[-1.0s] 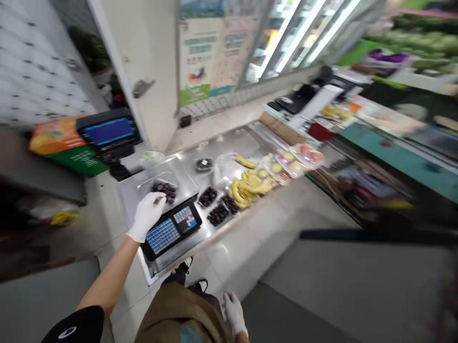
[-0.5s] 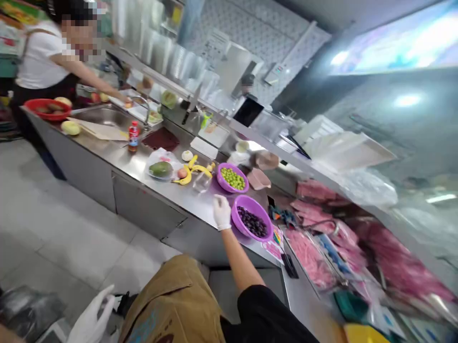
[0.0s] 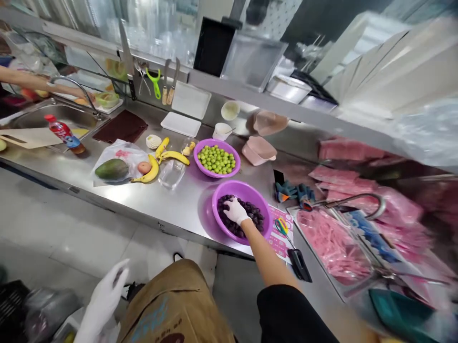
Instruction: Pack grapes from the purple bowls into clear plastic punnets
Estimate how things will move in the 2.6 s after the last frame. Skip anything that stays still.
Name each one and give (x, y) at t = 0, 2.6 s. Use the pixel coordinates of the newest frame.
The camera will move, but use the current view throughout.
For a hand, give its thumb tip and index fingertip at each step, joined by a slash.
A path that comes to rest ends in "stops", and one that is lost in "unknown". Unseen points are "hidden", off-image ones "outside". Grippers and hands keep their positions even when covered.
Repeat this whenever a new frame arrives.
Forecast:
left hand: (126, 271)/(130, 264) outside

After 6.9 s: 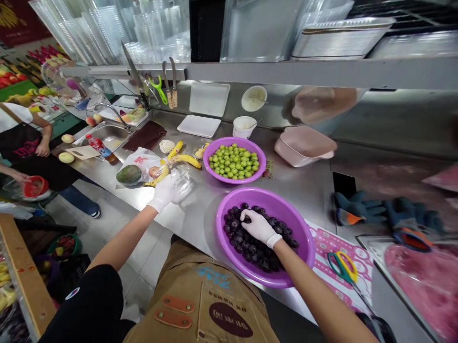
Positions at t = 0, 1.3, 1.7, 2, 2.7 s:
clear plastic punnet: (179, 183) (160, 202) (177, 200) (179, 202) (168, 210)
left hand: (181, 186)/(182, 184) (182, 220)/(181, 212) (183, 219)/(181, 210) (183, 218)/(181, 210) (194, 214)/(196, 213)
right hand: (246, 222)/(244, 220) (247, 228)/(253, 210) (234, 227)/(235, 209) (234, 223)/(232, 213) (239, 216)/(236, 212)

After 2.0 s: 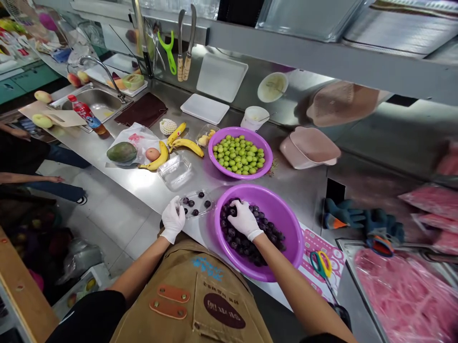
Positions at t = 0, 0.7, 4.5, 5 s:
clear plastic punnet: (196, 203) (197, 204) (183, 213) (183, 213)
left hand: (180, 206)/(178, 197) (192, 204)/(194, 202) unknown
right hand: (231, 216)/(230, 207) (240, 212)/(237, 207) unknown

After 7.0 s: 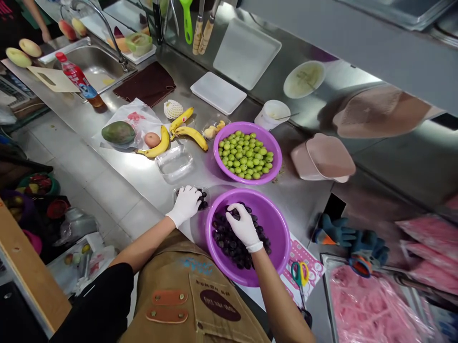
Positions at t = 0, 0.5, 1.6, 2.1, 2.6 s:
left hand: (200, 201)/(200, 198) (199, 204)/(203, 201) (187, 200)/(191, 190) (194, 208)/(199, 199) (177, 197)/(174, 193)
right hand: (228, 214)/(228, 212) (223, 215)/(224, 214) (235, 229)/(238, 219) (221, 220)/(224, 213) (227, 216)/(226, 213)

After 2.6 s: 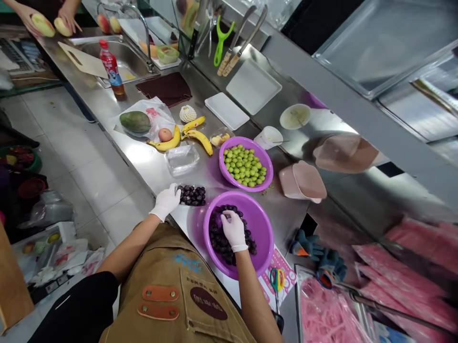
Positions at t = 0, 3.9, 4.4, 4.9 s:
clear plastic punnet: (192, 195) outside stops
left hand: (180, 190)/(176, 186) outside outside outside
right hand: (223, 214)/(222, 212) outside outside outside

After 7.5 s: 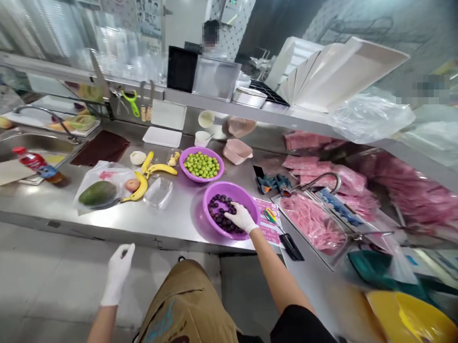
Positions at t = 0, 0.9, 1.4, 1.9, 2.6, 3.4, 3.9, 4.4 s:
clear plastic punnet: (158, 192) (158, 192) (187, 204) (185, 206) (187, 200) (185, 198) (183, 200) (178, 195)
left hand: (134, 243)/(133, 249) (149, 193)/(148, 196) (176, 206)/(175, 205) (178, 206)/(179, 209) (178, 199)/(180, 197) (177, 199)/(178, 198) (175, 202)/(176, 201) (168, 199)/(168, 196)
right hand: (227, 214)/(230, 202) (224, 218)/(214, 206) (219, 197)/(219, 196) (193, 194)/(192, 187) (211, 206)/(215, 199) (207, 198)/(209, 201) (187, 183)/(186, 178) (213, 197)/(215, 195)

